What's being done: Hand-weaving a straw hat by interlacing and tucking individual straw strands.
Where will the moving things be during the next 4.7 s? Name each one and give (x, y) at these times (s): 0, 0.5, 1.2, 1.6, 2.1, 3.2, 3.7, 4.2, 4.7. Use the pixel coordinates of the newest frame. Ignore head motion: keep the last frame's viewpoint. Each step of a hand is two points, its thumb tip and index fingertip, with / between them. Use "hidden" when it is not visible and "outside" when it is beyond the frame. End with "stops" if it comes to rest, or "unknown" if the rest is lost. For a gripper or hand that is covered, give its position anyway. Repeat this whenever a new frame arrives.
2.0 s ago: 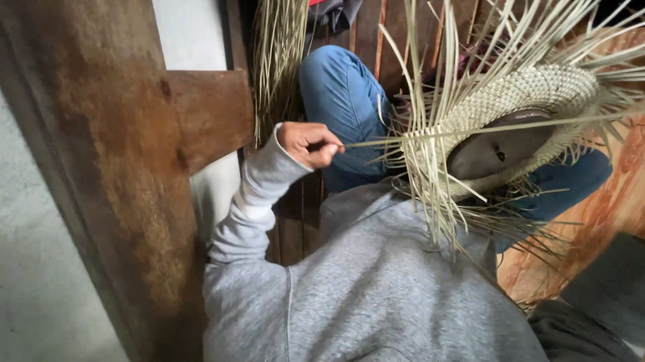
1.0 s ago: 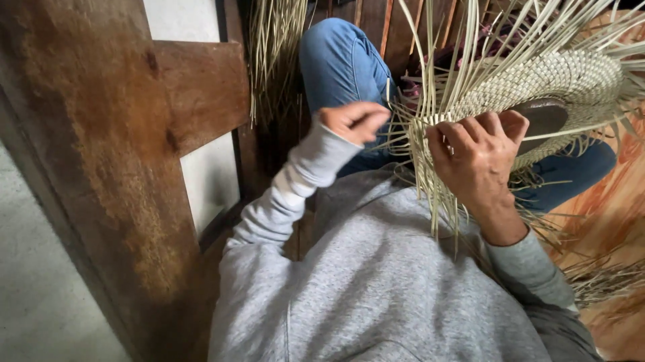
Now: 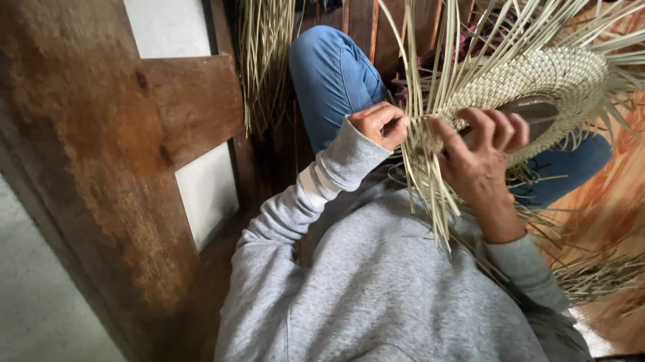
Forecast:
partly woven straw hat on wooden form: (516, 111) (517, 109) (517, 109) (514, 111) (518, 109) (519, 108) (529, 108) stops
single long straw strand: (534, 122) (525, 95) (521, 90) hidden hidden hidden hidden hidden hidden
left hand: (400, 122)/(400, 121) (405, 126)/(404, 121) (406, 116)/(413, 117) (407, 123)/(404, 118) (411, 122)/(414, 113) (418, 121)/(421, 115) (437, 118)/(430, 108) (433, 114)/(419, 117) (435, 114)/(434, 106)
right hand: (423, 137)/(435, 110) (410, 118)/(409, 111) (417, 133)/(409, 128) (413, 117)/(429, 115) (426, 103)/(424, 101) (429, 106)/(429, 104) (436, 104)/(445, 88) (441, 106)/(442, 95) (468, 157)/(467, 125)

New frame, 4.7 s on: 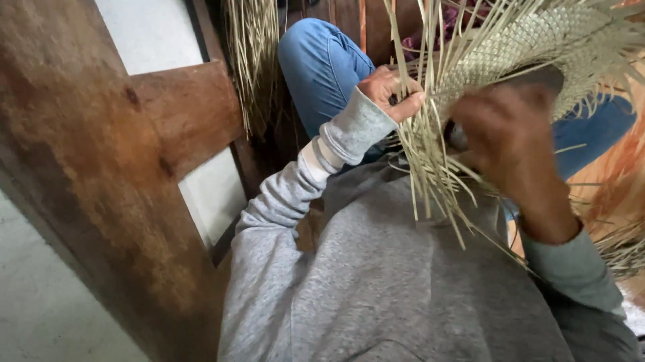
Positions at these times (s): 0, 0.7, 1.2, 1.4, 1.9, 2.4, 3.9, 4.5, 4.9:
partly woven straw hat on wooden form: (522, 80) (522, 76) (533, 84) (542, 81) (545, 76) (532, 86) (508, 97) (515, 109) (501, 91)
left hand: (420, 99)/(417, 91) (426, 82)/(420, 79) (440, 86)/(423, 69) (447, 84)/(432, 59) (445, 71)/(443, 67) (434, 79)/(429, 72) (414, 91)/(416, 92) (443, 114)/(435, 120) (417, 131)/(414, 131)
right hand: (458, 140)/(450, 107) (429, 141)/(438, 127) (427, 127)/(438, 120) (434, 119)/(447, 116) (441, 116)/(439, 114) (479, 198)/(475, 214) (525, 104)/(484, 133) (520, 103)/(508, 125) (505, 95)/(495, 112)

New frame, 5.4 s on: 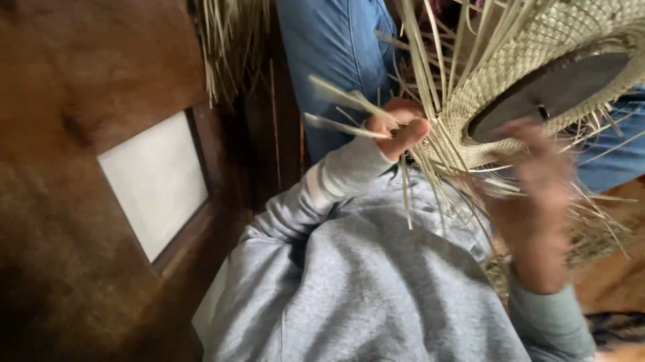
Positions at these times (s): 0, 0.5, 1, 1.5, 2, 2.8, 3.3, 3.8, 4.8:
partly woven straw hat on wooden form: (544, 78) (544, 74) (531, 87) (520, 99) (506, 102) (591, 102) (592, 109) stops
left hand: (426, 131)/(415, 145) (431, 131)/(417, 123) (396, 151)/(401, 123) (399, 154)/(406, 133) (381, 142)/(384, 135) (409, 141)/(416, 136) (399, 149)/(399, 140) (392, 157)/(399, 147) (406, 144)/(406, 145)
right hand: (468, 181)/(490, 152) (425, 160)/(432, 153) (432, 146)/(425, 136) (379, 269)/(356, 248) (428, 144)/(441, 147) (464, 158)/(470, 157) (455, 144)/(447, 141) (440, 136)/(447, 139) (458, 161)/(453, 154)

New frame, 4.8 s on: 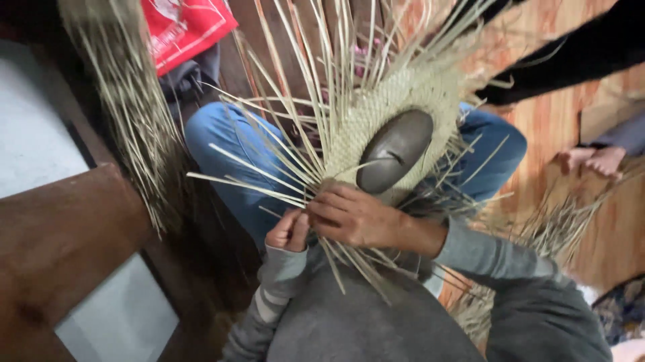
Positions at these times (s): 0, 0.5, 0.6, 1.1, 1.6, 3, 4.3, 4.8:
partly woven straw hat on wooden form: (393, 141) (380, 152) (364, 157) (339, 164) (337, 157) (348, 153) (345, 156) (349, 151)
left hand: (302, 214)/(307, 212) (319, 228)/(313, 211) (310, 223)/(307, 212) (298, 220)/(295, 220) (299, 214)/(295, 212) (305, 204)/(301, 200) (309, 206)/(308, 205) (307, 201)/(297, 215)
right hand: (310, 224)/(310, 218) (305, 216)/(299, 214) (313, 217)/(308, 211) (297, 217)/(290, 211) (292, 213)/(291, 204) (308, 203)/(308, 195) (300, 165)/(323, 187) (322, 192)/(324, 180)

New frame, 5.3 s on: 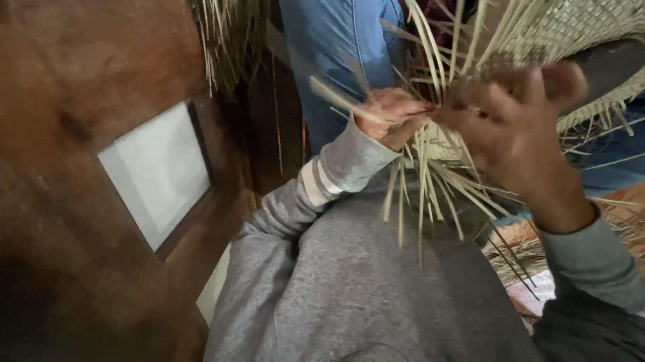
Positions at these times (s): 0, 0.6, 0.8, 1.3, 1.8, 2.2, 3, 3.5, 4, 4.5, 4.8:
partly woven straw hat on wooden form: (559, 65) (557, 61) (568, 68) (554, 66) (570, 71) (618, 72) outside (599, 61) (520, 88) (496, 92) (501, 100)
left hand: (429, 118)/(432, 106) (427, 112)/(426, 95) (432, 114)/(427, 96) (421, 112)/(432, 101) (428, 122)/(421, 110) (460, 116)/(447, 89) (422, 99)/(417, 101) (401, 99)/(391, 95) (384, 124)/(386, 120) (392, 137)/(402, 126) (389, 133)/(359, 109)
right hand: (445, 111)/(433, 102) (427, 87)/(444, 70) (438, 118)/(450, 99) (451, 143)/(445, 136) (443, 122)/(449, 111) (429, 174)/(428, 177) (499, 182)/(469, 169) (480, 219)/(468, 188) (453, 137)/(473, 96) (411, 132)/(412, 119) (403, 142)/(383, 130)

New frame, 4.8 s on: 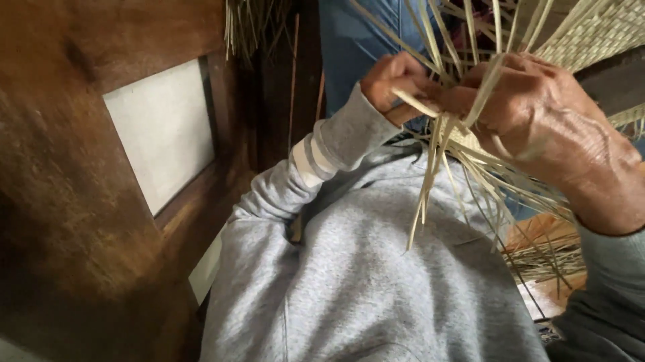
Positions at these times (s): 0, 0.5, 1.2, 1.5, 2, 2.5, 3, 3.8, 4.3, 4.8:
partly woven straw hat on wooden form: (574, 75) (596, 56) (622, 54) (615, 52) (620, 55) (629, 57) (612, 63) (622, 53) (627, 54) (635, 55)
left hand: (432, 109)/(412, 76) (438, 104)/(448, 97) (440, 107)/(448, 96) (446, 103)/(445, 97) (444, 102)/(447, 98) (456, 104)/(463, 90) (464, 98)/(465, 87) (466, 91)/(467, 84) (464, 96)/(474, 84) (469, 95)/(472, 78)
right hand: (456, 114)/(436, 100) (459, 105)/(449, 101) (466, 94)/(460, 92) (468, 105)/(457, 79) (469, 96)/(471, 98) (469, 102)/(484, 93) (467, 88)/(474, 76) (486, 70)/(485, 62) (479, 88)/(484, 73) (476, 56)/(485, 43)

